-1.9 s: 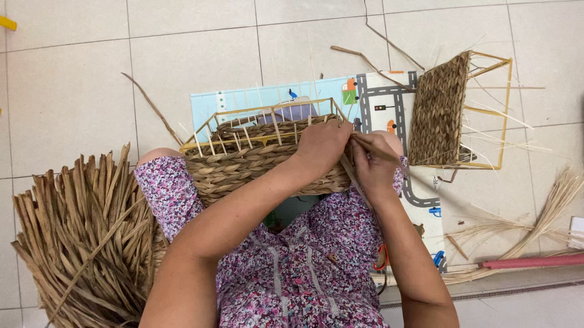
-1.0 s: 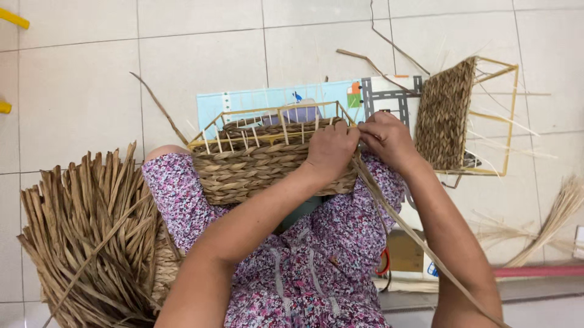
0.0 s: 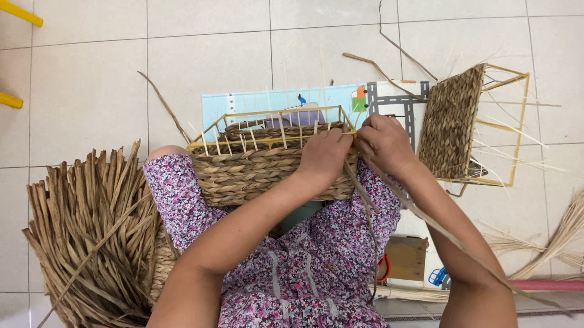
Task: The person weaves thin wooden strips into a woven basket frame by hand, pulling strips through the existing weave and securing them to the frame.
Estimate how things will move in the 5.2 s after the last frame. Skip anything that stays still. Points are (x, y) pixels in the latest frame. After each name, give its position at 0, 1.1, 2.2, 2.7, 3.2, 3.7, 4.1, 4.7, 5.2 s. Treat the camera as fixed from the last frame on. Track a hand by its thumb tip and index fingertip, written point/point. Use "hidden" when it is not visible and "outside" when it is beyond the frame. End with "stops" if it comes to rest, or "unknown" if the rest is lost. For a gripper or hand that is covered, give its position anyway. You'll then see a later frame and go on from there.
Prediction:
woven basket with yellow frame: (271, 159) (269, 163) (272, 159) (274, 157) (278, 156) (279, 153) (277, 154) (305, 170) (290, 176)
long dried weaving strand: (429, 221) (337, 226) (405, 137) (444, 153) (377, 199) (409, 156) (450, 164) (459, 177) (418, 201)
left hand: (344, 148)/(346, 143) (342, 143)/(341, 146) (342, 144)/(340, 138) (346, 138)/(348, 124) (361, 142)/(366, 142) (363, 141)/(366, 140) (359, 141)/(363, 137) (323, 166)/(328, 159) (288, 178)/(292, 177)
right hand: (360, 141)/(361, 135) (384, 122)/(379, 112) (443, 123)/(443, 131) (364, 142)/(360, 134) (375, 149)/(377, 148) (363, 172)/(364, 167) (376, 147)/(389, 140) (402, 126)/(401, 114) (388, 113)/(370, 121)

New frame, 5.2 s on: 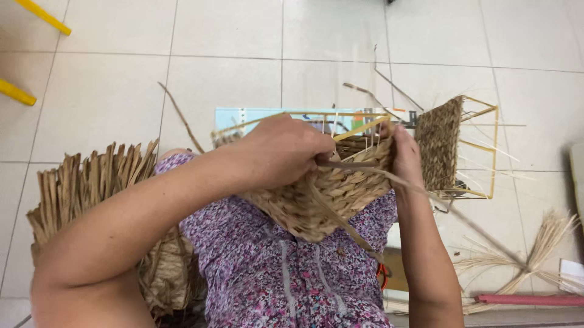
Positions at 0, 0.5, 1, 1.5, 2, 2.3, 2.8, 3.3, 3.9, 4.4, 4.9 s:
woven basket with yellow frame: (306, 173) (307, 150) (310, 156) (305, 150) stops
long dried weaving strand: (424, 193) (302, 233) (304, 239) (302, 230) (304, 233) (295, 221) stops
long thin dried stalk: hidden (66, 265) (66, 265) (66, 265) (66, 265) (66, 265) (66, 265) (66, 265) (60, 283) (102, 260) (88, 278)
left hand: (312, 165)/(316, 164) (259, 169)/(265, 162) (262, 167)/(262, 163) (267, 169)/(271, 162) (277, 162)/(272, 161) (231, 180)/(204, 140) (258, 179)/(222, 152) (251, 176)/(224, 152) (130, 216)/(96, 214) (84, 231)/(74, 236) (119, 230)/(116, 228)
right hand: (395, 129)/(378, 136) (361, 156)/(364, 148) (275, 173)/(273, 164) (294, 167)/(293, 156) (288, 177)/(295, 172) (291, 181)/(306, 149) (293, 179)/(310, 130) (291, 176)/(307, 134) (291, 177)/(311, 135) stops

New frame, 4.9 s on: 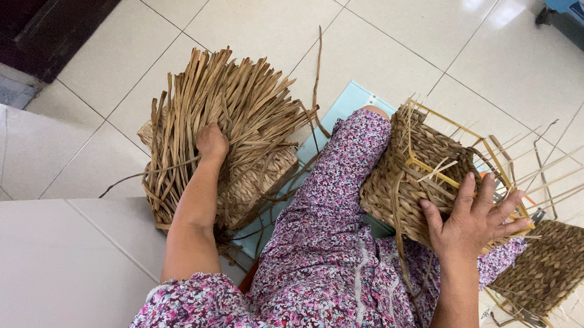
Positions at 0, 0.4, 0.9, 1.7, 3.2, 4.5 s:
woven basket with yellow frame: (436, 178) (437, 177) (437, 175) (447, 181) (447, 181) (457, 187)
long dried weaving strand: (400, 241) (400, 241) (400, 241) hidden hidden (425, 269)
flat dried weaving strand: hidden hidden (224, 144) (333, 149) (411, 229) (424, 182)
long thin dried stalk: (187, 162) (184, 170) (192, 173) (202, 178) stops
left hand: (218, 136)/(216, 133) (228, 143)/(220, 142) (213, 134)/(207, 145) (360, 214)/(367, 206) (402, 231)/(407, 219) (416, 195)/(416, 190)
right hand: (420, 201)/(469, 176) (424, 203)/(470, 178) (441, 211)/(483, 185) (367, 230)/(379, 211) (419, 240)/(424, 228) (426, 193)/(431, 182)

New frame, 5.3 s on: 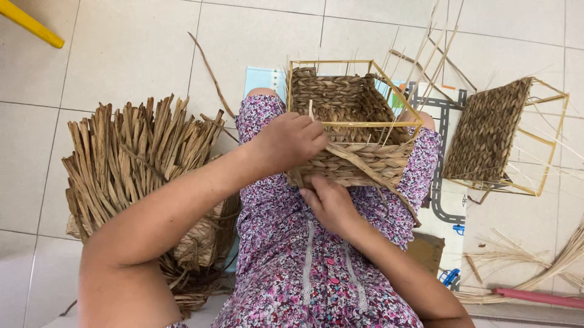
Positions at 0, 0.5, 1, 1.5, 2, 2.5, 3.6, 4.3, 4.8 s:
long dried weaving strand: (365, 169) (367, 174) (334, 165) (336, 165) (338, 162) (324, 145) hidden hidden hidden
flat dried weaving strand: (401, 152) (474, 163) (388, 177) (429, 184) (436, 195) (423, 188) (356, 204) (352, 204) (364, 197)
left hand: (315, 138)/(314, 135) (320, 136)/(324, 134) (309, 146)/(310, 140) (314, 139)/(317, 134) (321, 134)/(318, 134) (316, 135)/(317, 130) (313, 154)/(316, 148) (312, 156)/(314, 150) (312, 148)/(310, 145)
right hand: (302, 191)/(305, 182) (372, 110)/(376, 113) (319, 132)/(311, 119) (346, 149)/(346, 142) (349, 148)/(354, 144) (340, 152)/(343, 149) (322, 137)/(321, 126) (320, 141)/(323, 136) (332, 150)/(334, 143)

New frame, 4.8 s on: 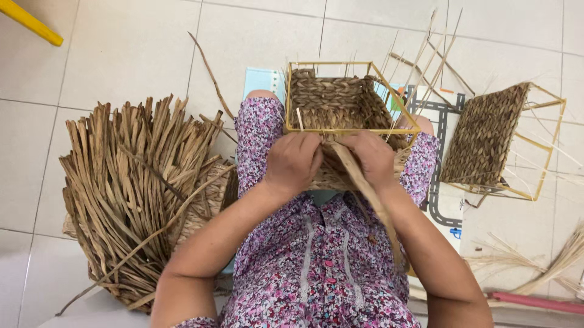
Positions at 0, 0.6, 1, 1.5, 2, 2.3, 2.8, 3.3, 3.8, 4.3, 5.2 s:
woven basket with yellow frame: (345, 126) (343, 128) (341, 135) (341, 136) (342, 138) (342, 138) (347, 137) (347, 135) (345, 133) (347, 129) (352, 130)
flat dried weaving strand: (370, 196) (351, 205) (358, 206) (330, 212) (329, 127) (346, 113) (353, 116) (395, 91) (388, 120) (389, 113) (298, 182)
left hand: (318, 148)/(316, 145) (312, 154)/(309, 145) (312, 149)/(311, 146) (311, 151)/(311, 141) (313, 158)/(312, 156) (317, 166)/(317, 162) (320, 151)/(319, 152) (319, 155)/(321, 142) (335, 152)/(337, 150) (321, 155)/(325, 138) (328, 166)/(319, 149)
right hand: (338, 149)/(340, 143) (319, 152)/(318, 139) (331, 129)/(319, 120) (320, 134)/(311, 129) (334, 110)/(330, 98) (368, 91)/(378, 84) (376, 84)/(375, 79) (499, 26)/(519, 50) (373, 155)/(379, 151) (355, 168)/(359, 155) (288, 240)/(287, 211)

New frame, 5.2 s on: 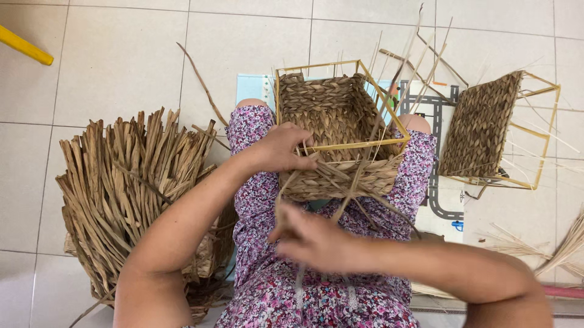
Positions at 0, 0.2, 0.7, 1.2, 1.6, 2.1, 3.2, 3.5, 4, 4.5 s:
woven basket with yellow frame: (338, 132) (340, 134) (335, 134) (335, 130) (335, 133) (338, 133) (331, 131) (326, 132) (326, 136) (326, 138)
flat dried weaving strand: (287, 187) (251, 231) (227, 251) (219, 248) (212, 256) (240, 223) stops
left hand: (315, 169)/(307, 152) (311, 164)/(310, 148) (302, 163)/(310, 147) (264, 166)/(267, 159) (260, 166)/(262, 168) (279, 162)/(275, 126) (308, 151)/(304, 138) (319, 134)/(319, 134) (326, 155)/(330, 151) (304, 144)/(301, 135)
right hand: (276, 247)/(274, 218) (239, 319)/(240, 298) (326, 195)/(330, 163) (338, 182)/(318, 161) (342, 178)/(320, 161) (330, 159)/(332, 154) (316, 176)/(319, 147) (308, 171)/(304, 156) (304, 177)/(299, 167) (305, 183)/(304, 163)

